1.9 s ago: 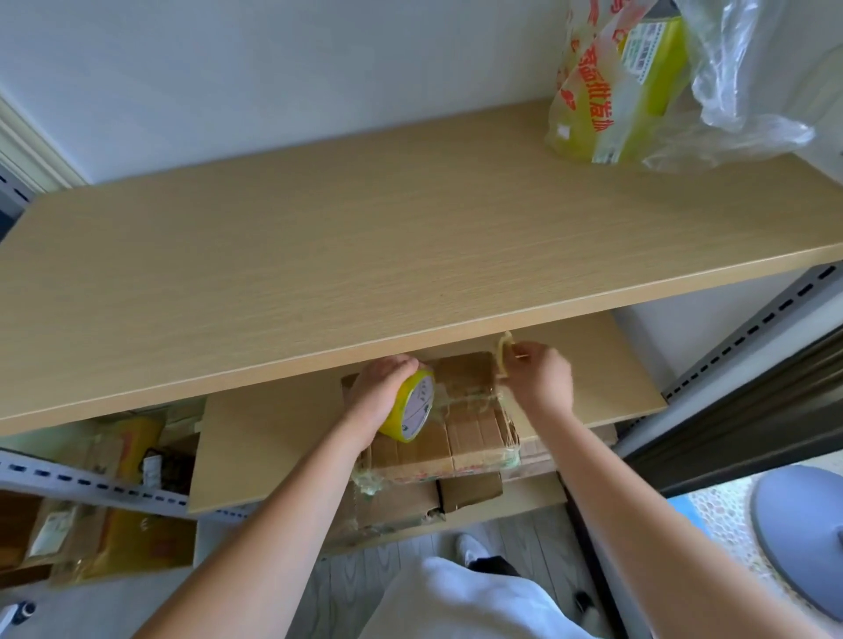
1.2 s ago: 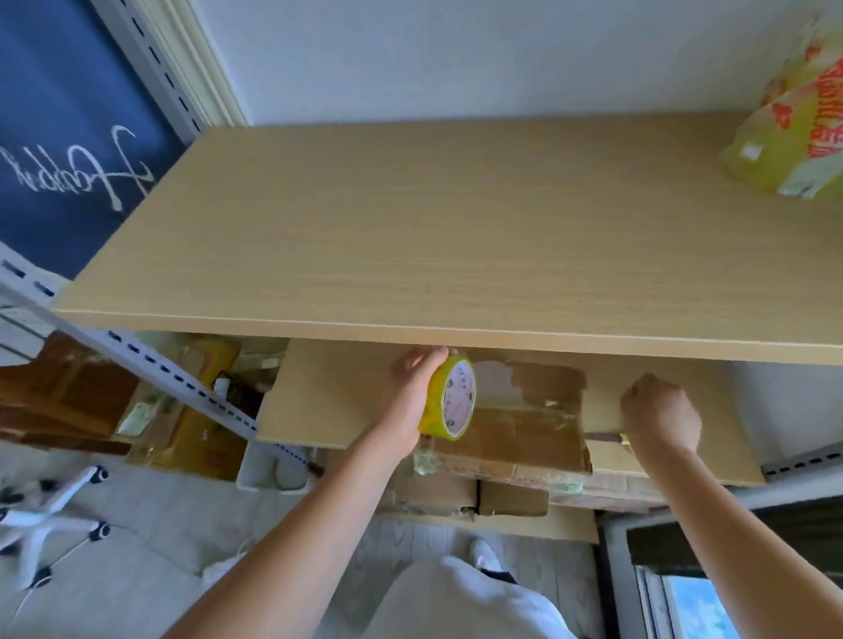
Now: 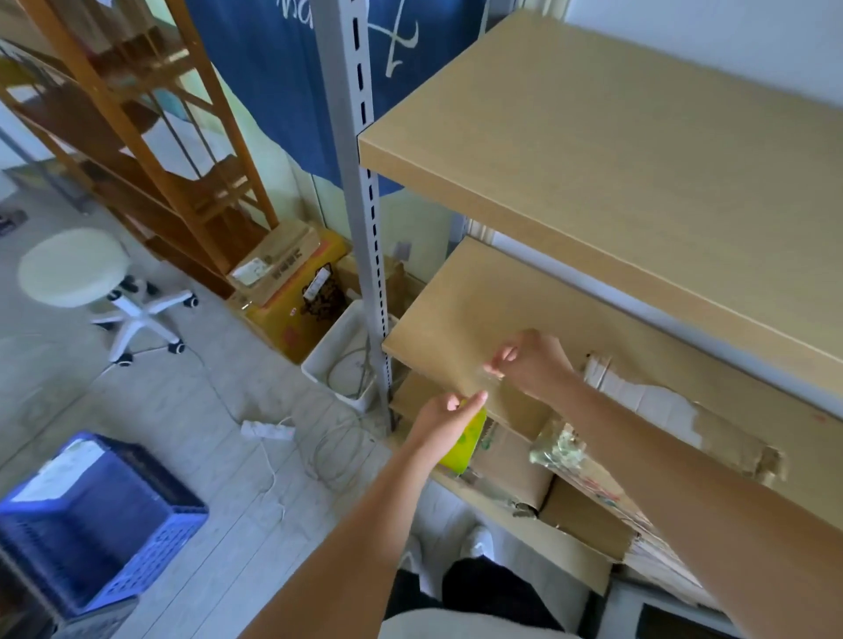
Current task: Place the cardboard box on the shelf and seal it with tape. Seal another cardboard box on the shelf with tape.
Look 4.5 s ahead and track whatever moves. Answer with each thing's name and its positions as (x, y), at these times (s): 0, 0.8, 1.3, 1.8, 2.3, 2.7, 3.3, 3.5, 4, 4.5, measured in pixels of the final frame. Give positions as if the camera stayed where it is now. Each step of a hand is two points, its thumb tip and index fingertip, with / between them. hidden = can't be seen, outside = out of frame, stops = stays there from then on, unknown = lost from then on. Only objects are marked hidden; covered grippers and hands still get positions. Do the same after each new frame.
yellow tape roll: (464, 441) (460, 432) (461, 420) stops
small taped cardboard box with red print: (659, 441) (659, 441) (655, 460) (646, 455) (666, 433) (626, 419) (544, 351) (511, 344) (504, 333) (521, 316)
left hand: (484, 391)/(462, 411) (473, 401)/(461, 402) (597, 383)/(566, 378) (625, 416)/(586, 404) (653, 407)/(606, 388) (590, 391)/(565, 376) (510, 306)/(496, 321) (477, 326)/(451, 324) (479, 325)/(463, 308) (430, 469)/(401, 445)
right hand: (488, 365)/(493, 370) (466, 391)/(497, 383) (728, 429)/(783, 465) (713, 462)/(722, 484) (744, 473)/(732, 502) (776, 407)/(736, 440) (641, 334)/(638, 343) (555, 329)/(569, 320) (550, 331)/(563, 332) (498, 489)/(512, 453)

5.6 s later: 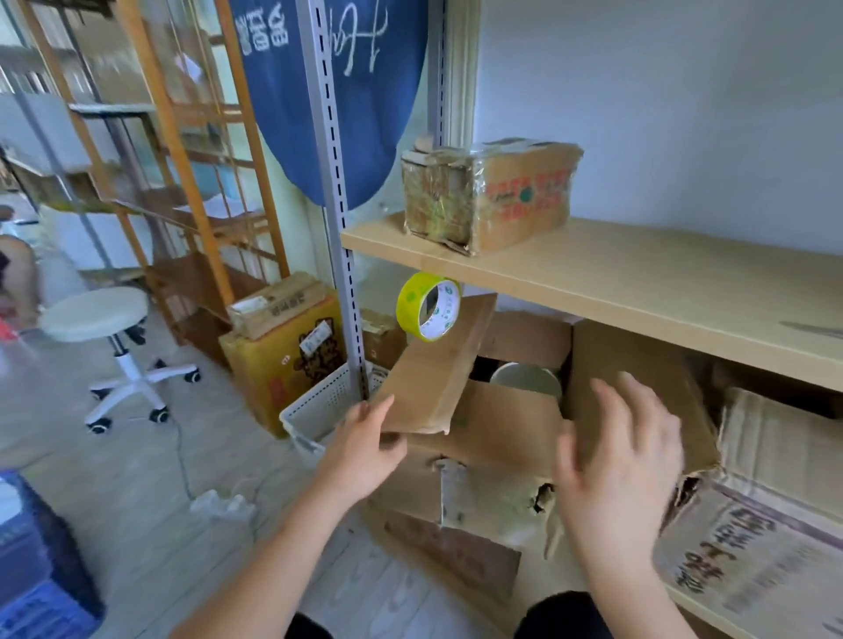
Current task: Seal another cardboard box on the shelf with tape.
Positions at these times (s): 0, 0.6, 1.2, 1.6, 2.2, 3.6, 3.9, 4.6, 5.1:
yellow tape roll: (429, 306) (429, 306) (429, 306) (429, 306) (429, 306) (415, 313) (402, 274) (518, 524) (547, 548)
large brown cardboard box with green print: (481, 428) (499, 451) (499, 468) (504, 440) (524, 430) (493, 424) stops
left hand: (403, 431)/(389, 388) (385, 448)/(404, 414) (411, 470)/(432, 432) (444, 427)/(451, 392) (588, 493)/(595, 440) (432, 264)/(427, 285) (427, 229)/(425, 236) (556, 495)/(544, 477) (578, 559)/(556, 504)
right hand: (577, 424)/(605, 396) (620, 471)/(613, 490) (632, 525)/(605, 447) (611, 479)/(624, 425) (650, 474)/(652, 522) (453, 274)/(450, 294) (432, 231)/(413, 248) (586, 451)/(581, 458) (606, 522)/(598, 521)

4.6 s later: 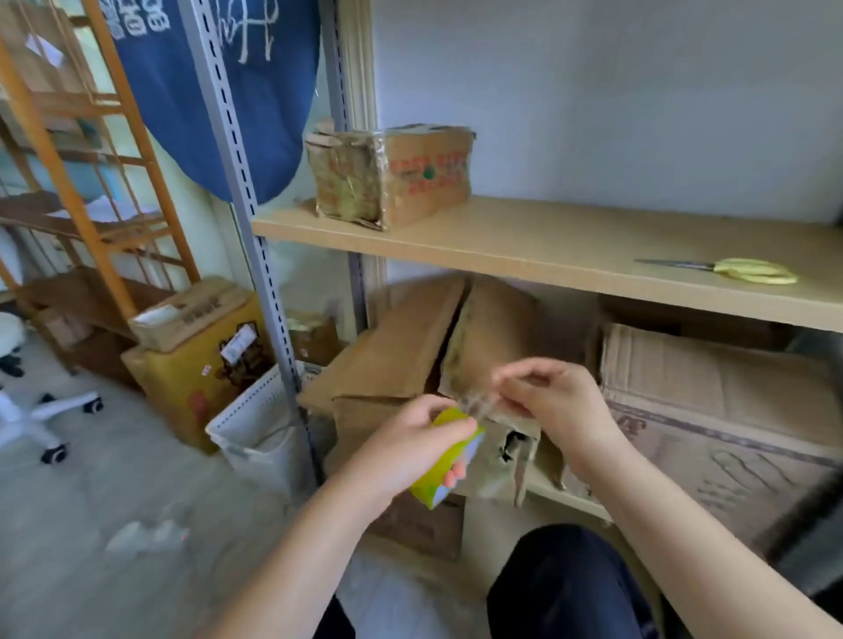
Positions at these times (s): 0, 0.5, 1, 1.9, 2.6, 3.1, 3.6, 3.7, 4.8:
yellow tape roll: (447, 457) (479, 479) (509, 489) (508, 491) (498, 530) (500, 544) (492, 525) stops
left hand: (474, 422)/(465, 412) (501, 479)/(480, 440) (517, 460)/(513, 452) (513, 457)/(505, 471) (503, 495)/(510, 531) (504, 536)/(513, 542) (496, 505)/(503, 521) (495, 502)/(498, 512) (486, 506)/(474, 502)
right hand: (497, 382)/(492, 387) (521, 444)/(515, 444) (503, 399)/(501, 404) (485, 439)/(478, 394) (495, 461)/(476, 388) (495, 457)/(476, 386) (493, 455)/(475, 384) (492, 460)/(474, 384) (479, 450)/(483, 369)

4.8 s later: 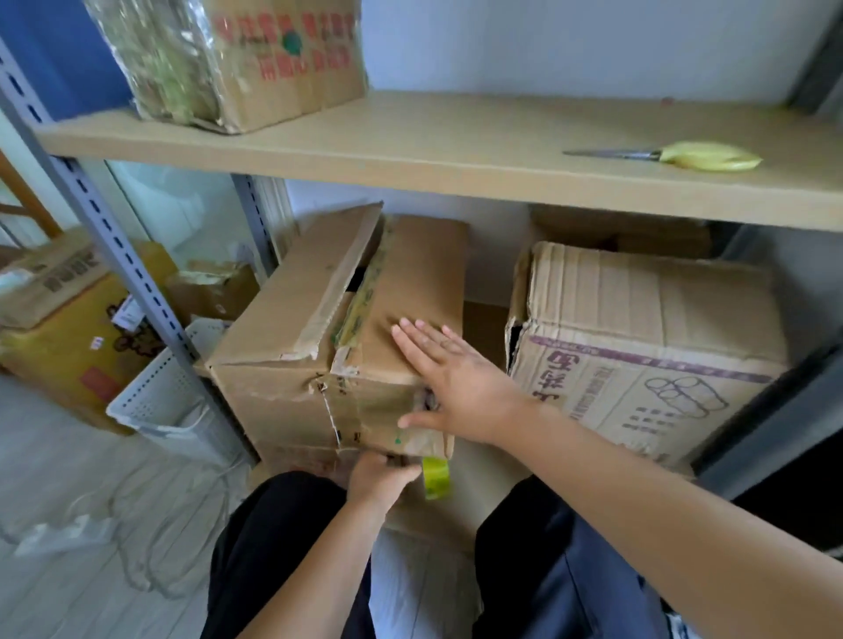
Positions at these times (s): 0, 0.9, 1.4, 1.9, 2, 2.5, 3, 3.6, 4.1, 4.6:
yellow tape roll: (435, 477) (435, 477) (426, 487) (426, 500) (425, 501) (427, 496) (424, 511) (428, 508) (430, 540) (374, 576)
yellow-handled scissors: (668, 155) (675, 185) (517, 501) (483, 490) (476, 482) (466, 473) (467, 472) (470, 477) (480, 511) (462, 528)
large brown cardboard box with green print: (349, 336) (344, 354) stops
left hand: (420, 468)/(409, 465) (443, 349)/(461, 356) (437, 482)/(400, 458) (429, 476)/(436, 471) (429, 475)/(436, 473) (432, 469)/(437, 465) (433, 475)/(436, 483) (436, 481)/(437, 486) (446, 518)/(443, 520) (400, 544)/(400, 548)
right hand: (398, 418)/(396, 323) (696, 178)/(724, 177) (522, 518)/(527, 509) (486, 508)/(489, 498) (480, 499)/(480, 489) (466, 487)/(469, 476) (470, 486)/(470, 468) (476, 487)/(477, 478) (477, 536)/(486, 517) (457, 564)/(465, 516)

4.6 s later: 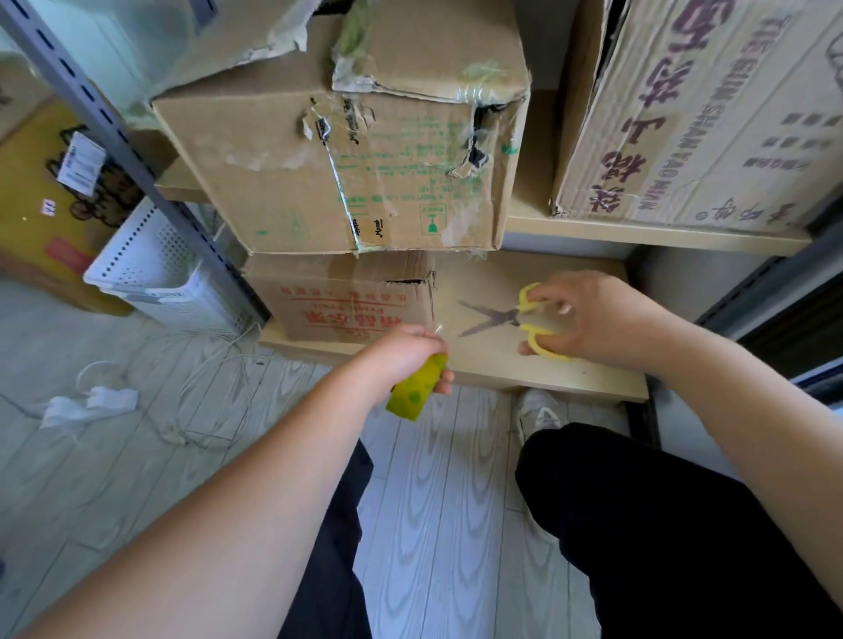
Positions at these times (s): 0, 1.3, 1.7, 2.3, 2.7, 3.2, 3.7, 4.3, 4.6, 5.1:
yellow tape roll: (416, 383) (416, 370) hidden outside outside outside outside outside stops
yellow-handled scissors: (522, 316) (554, 296) hidden outside outside stops
large brown cardboard box with green print: (349, 119) (349, 119) (349, 119) (349, 119) (349, 119) (349, 119) (349, 119) (349, 119) (350, 105) (345, 94)
left hand: (443, 350)/(443, 354) (433, 325)/(439, 325) unknown
right hand: (519, 351)/(522, 308) (562, 316)/(581, 278) unknown

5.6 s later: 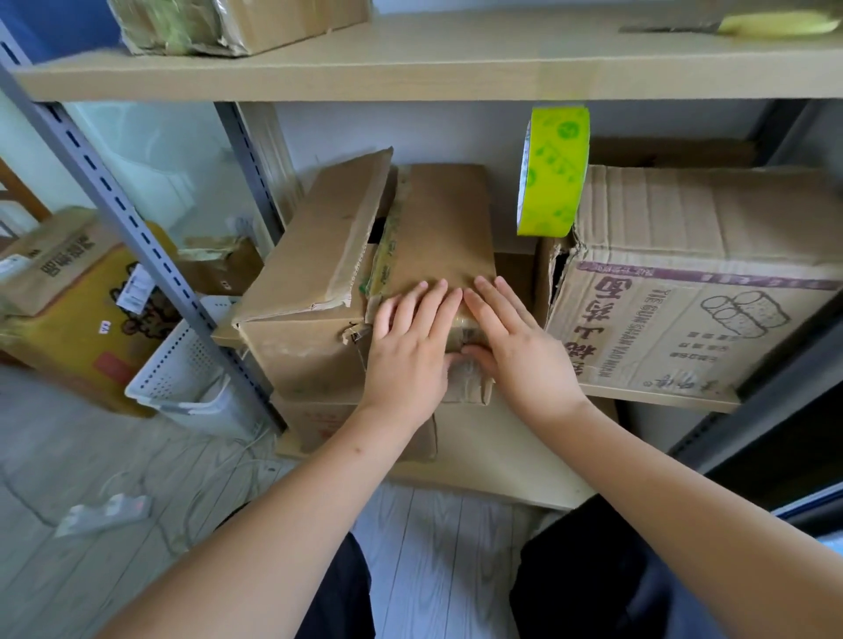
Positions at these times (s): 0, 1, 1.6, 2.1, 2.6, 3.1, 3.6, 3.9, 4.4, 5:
yellow tape roll: (553, 171) (537, 176) (507, 154) (443, 389) (380, 359) (367, 355) (347, 360) (343, 354) (348, 352) (304, 351)
left hand: (455, 344)/(451, 288) (580, 71)/(591, 103) outside/(594, 38) (465, 403)/(455, 387) (436, 375)/(405, 371) (416, 374)/(389, 375) (395, 368)/(367, 370) (391, 361)/(362, 364) (404, 355)/(369, 344) (343, 351)/(304, 357)
right hand: (469, 347)/(471, 290) (574, 59)/(576, 99) outside (533, 339)/(522, 331) (538, 348)/(527, 335) (498, 319)/(495, 302) (449, 342)/(468, 281) (442, 349)/(445, 291) (412, 338)/(429, 263) (415, 329)/(419, 265)

